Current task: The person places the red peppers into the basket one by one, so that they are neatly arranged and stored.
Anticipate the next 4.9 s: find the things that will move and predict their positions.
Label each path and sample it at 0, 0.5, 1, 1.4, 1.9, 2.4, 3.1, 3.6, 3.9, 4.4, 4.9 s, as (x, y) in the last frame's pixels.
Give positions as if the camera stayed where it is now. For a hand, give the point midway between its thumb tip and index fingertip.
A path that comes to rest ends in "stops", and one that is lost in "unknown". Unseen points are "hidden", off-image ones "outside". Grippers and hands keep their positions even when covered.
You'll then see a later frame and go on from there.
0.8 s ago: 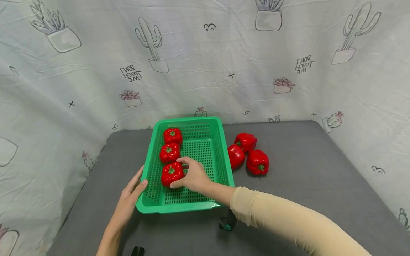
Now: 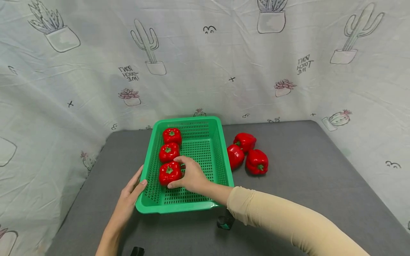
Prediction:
right hand: (167, 173) (167, 173) (165, 175) (165, 174) (166, 175) (165, 175) (166, 169) (176, 158) (203, 147) (256, 157) (256, 157)

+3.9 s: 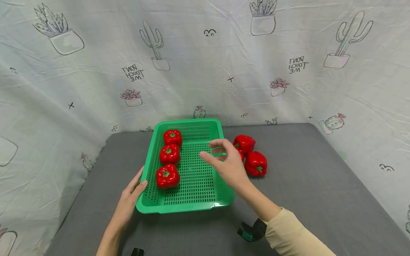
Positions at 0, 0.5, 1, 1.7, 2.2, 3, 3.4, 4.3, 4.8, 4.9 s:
right hand: (204, 150) (255, 160) (254, 160) (253, 164) (253, 166) (255, 166) (253, 165) (256, 162) (259, 160) (259, 160)

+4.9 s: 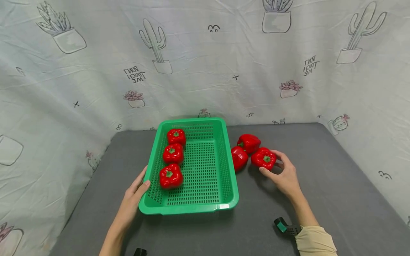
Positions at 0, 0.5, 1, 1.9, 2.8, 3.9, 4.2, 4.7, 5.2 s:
red bell pepper: (263, 159) (258, 149) (215, 135) (198, 137) (193, 141) (190, 142) (190, 142) (189, 149) (189, 149)
left hand: (145, 175) (145, 174) (145, 175) (142, 178) (137, 181) (139, 179) (140, 178) (135, 181) (132, 191)
right hand: (265, 161) (258, 150) (216, 132) (197, 134) (191, 138) (191, 139) (192, 136) (195, 131) (214, 135)

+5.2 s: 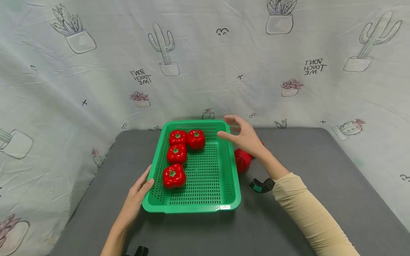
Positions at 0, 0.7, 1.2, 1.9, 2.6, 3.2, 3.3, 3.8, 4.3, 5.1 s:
red bell pepper: (249, 139) (249, 139) (249, 139) (251, 148) (251, 147) (251, 147) (252, 147) (255, 146) (255, 143) (247, 139)
right hand: (220, 126) (255, 133) (250, 141) (247, 144) (247, 145) (248, 143) (249, 143) (253, 141) (255, 137) (248, 130)

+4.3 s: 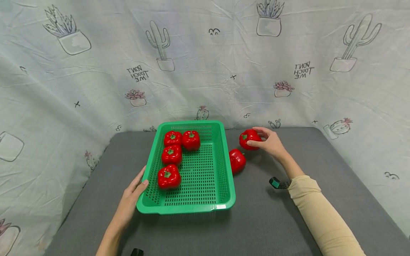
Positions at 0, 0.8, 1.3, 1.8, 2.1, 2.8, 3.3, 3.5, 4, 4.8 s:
red bell pepper: (250, 139) (242, 134) (230, 137) (216, 144) (210, 146) (201, 151) (196, 153) (195, 152) (192, 153) (192, 157)
right hand: (249, 136) (243, 128) (229, 132) (215, 139) (208, 140) (200, 146) (194, 149) (194, 149) (191, 151) (191, 154)

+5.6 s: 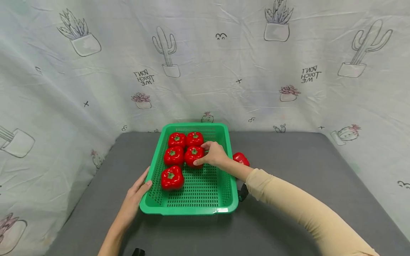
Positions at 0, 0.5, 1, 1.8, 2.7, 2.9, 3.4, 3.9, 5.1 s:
right hand: (195, 155) (195, 155) (195, 155) (195, 155) (206, 148) (227, 145) (250, 161) (244, 164) (241, 168)

